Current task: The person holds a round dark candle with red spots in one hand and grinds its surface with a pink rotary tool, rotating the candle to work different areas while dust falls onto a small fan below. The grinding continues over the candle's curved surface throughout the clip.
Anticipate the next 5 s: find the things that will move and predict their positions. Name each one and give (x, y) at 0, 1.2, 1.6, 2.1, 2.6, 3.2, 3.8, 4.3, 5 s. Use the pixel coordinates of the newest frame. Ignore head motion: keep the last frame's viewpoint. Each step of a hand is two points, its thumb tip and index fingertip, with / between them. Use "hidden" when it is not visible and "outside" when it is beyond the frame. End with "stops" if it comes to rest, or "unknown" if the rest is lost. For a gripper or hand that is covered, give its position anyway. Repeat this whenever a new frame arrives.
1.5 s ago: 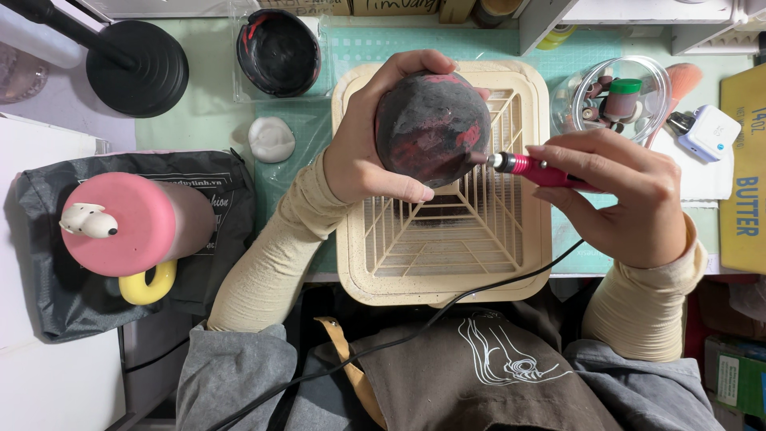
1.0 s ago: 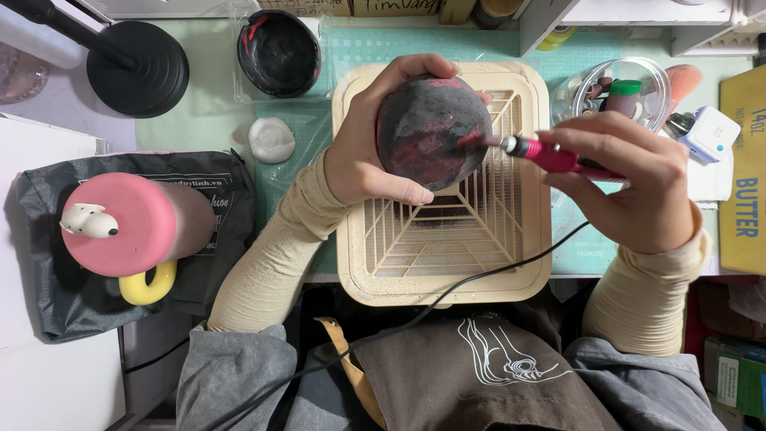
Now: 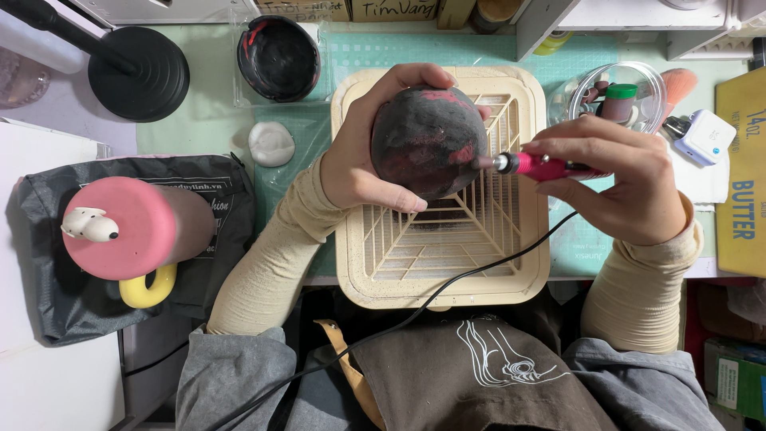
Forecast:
pink rotary tool: (546, 166) (532, 186) (539, 179) (533, 186) (527, 190) (537, 184) (533, 181) (537, 172) (537, 170)
left hand: (422, 211)/(441, 93) (432, 199)/(443, 81) stops
right hand: (539, 186)/(534, 148) (525, 198)/(523, 165) (531, 187)/(528, 152) (526, 197)/(522, 166) (521, 206)/(518, 172) (528, 194)/(527, 157) (529, 192)/(525, 154) (532, 187)/(537, 148) (533, 185)/(538, 146)

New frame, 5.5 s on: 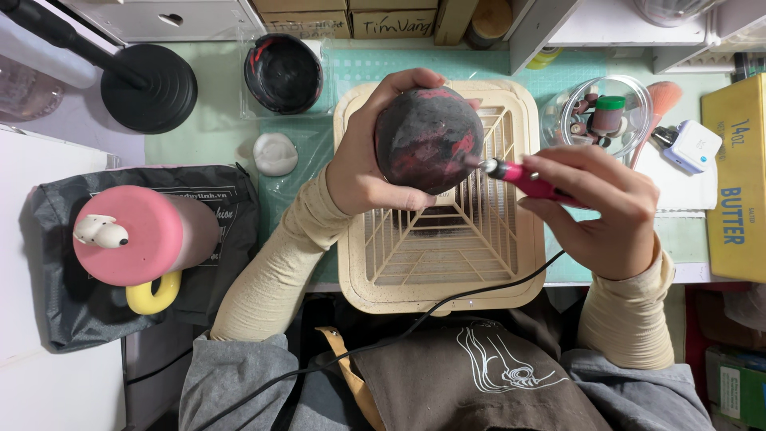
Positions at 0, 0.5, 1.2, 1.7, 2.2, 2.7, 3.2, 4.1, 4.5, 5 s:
pink rotary tool: (534, 183) (521, 182) (521, 181) (516, 186) (517, 187) (513, 185) (517, 180) (515, 181) (520, 182) (517, 190)
right hand: (520, 195)/(527, 154) (514, 190)/(519, 160) (511, 187)/(520, 159) (508, 199)/(513, 167) (508, 199)/(514, 167) (507, 199)/(512, 166) (511, 192)/(517, 159) (507, 196)/(512, 163) (513, 193)/(519, 159) (509, 202)/(515, 170)

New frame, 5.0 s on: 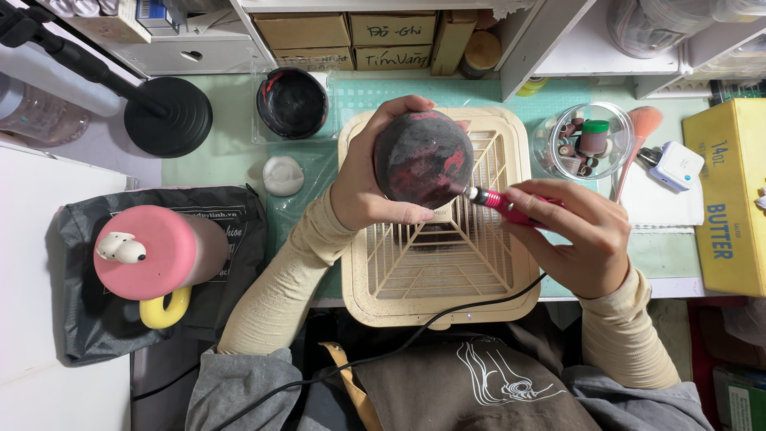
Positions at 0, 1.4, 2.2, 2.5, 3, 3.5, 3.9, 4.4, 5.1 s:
pink rotary tool: (512, 208) (513, 209) (526, 203) (516, 204) (507, 212) (507, 214) (504, 215) (507, 213) (500, 220)
left hand: (429, 219)/(429, 111) (431, 216)/(420, 106) (429, 210)/(416, 101) (438, 216)/(414, 105) (442, 220)/(410, 108) (443, 220)/(407, 108) (441, 219)/(405, 106) stops
right hand: (505, 219)/(510, 189) (500, 219)/(510, 189) (514, 212)/(532, 180) (508, 211)/(522, 183) (497, 220)/(514, 189) (498, 223)/(510, 192) (497, 224)/(504, 195) (494, 222)/(507, 193) (492, 230)/(502, 198)

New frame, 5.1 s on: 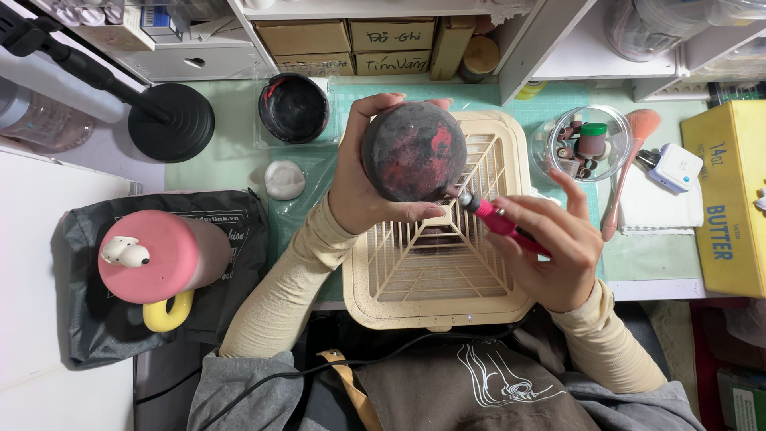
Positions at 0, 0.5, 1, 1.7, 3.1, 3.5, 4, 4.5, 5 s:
pink rotary tool: (500, 223) (497, 225) (499, 224) (512, 208) (500, 220) (498, 224) (505, 220) (509, 218) (526, 198)
left hand: (439, 220)/(401, 109) (438, 220)/(400, 109) (436, 222)/(400, 108) (439, 224)/(402, 111) (425, 236)/(398, 109) (423, 237)/(396, 106) (426, 236)/(403, 107) (436, 228)/(409, 113) (427, 222)/(417, 117)
right hand: (492, 232)/(502, 200) (491, 236)/(497, 208) (490, 234)/(498, 204) (499, 220)/(512, 189) (488, 233)/(497, 200) (485, 236)/(496, 203) (495, 237)/(499, 204) (499, 236)/(503, 203) (512, 212)/(525, 179)

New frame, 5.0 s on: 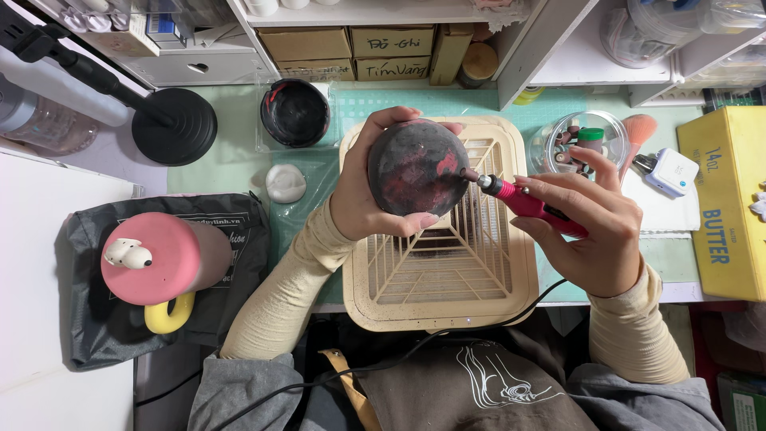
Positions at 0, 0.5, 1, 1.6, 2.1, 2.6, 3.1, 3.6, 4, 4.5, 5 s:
round dark candle with red spots: (419, 169) (420, 170) (421, 172) (419, 168) (417, 147) (419, 160) (417, 164) (416, 164) stops
pink rotary tool: (524, 202) (517, 211) (523, 209) (520, 210) (538, 197) (519, 208) (506, 225) (508, 223) (502, 230) (496, 237) (497, 235)
left hand: (426, 225)/(416, 122) (430, 226)/(417, 126) (427, 227)/(417, 127) (429, 224)/(414, 123) (408, 200)/(402, 97) (445, 219)/(404, 122) (453, 217)/(394, 128) (456, 211)/(394, 131) (454, 214)/(390, 129) stops
right hand: (511, 216)/(523, 183) (509, 233)/(512, 198) (513, 227)/(519, 197) (513, 226)/(519, 195) (525, 213)/(541, 178) (510, 227)/(522, 193) (499, 241)/(508, 209) (498, 239)/(510, 208) (491, 244)/(502, 214) (487, 252)/(496, 220) (489, 251)/(498, 219)

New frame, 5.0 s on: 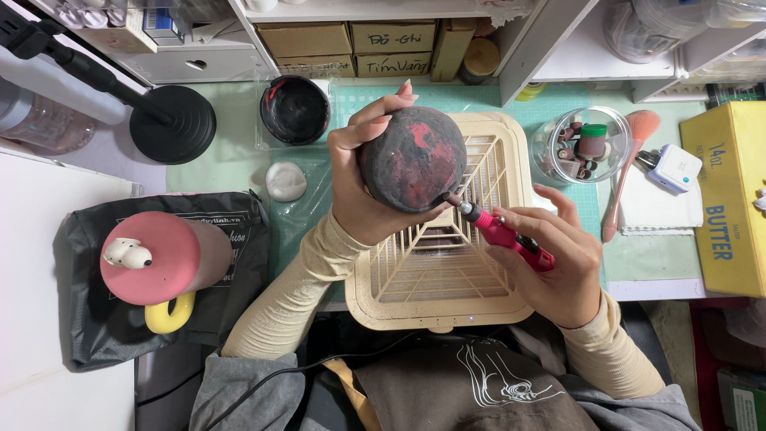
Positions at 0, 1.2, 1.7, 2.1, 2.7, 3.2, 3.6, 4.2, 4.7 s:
pink rotary tool: (499, 232) (502, 223) (504, 224) (493, 235) (491, 236) (489, 235) (504, 218) (507, 221) (511, 220)
right hand: (491, 248)/(500, 216) (492, 242)/(505, 208) (491, 241)/(506, 208) (487, 246)/(497, 212) (482, 252)/(491, 219) (481, 252)/(491, 219) (490, 234)/(507, 204) (496, 237)/(506, 203) (499, 236)/(514, 204)

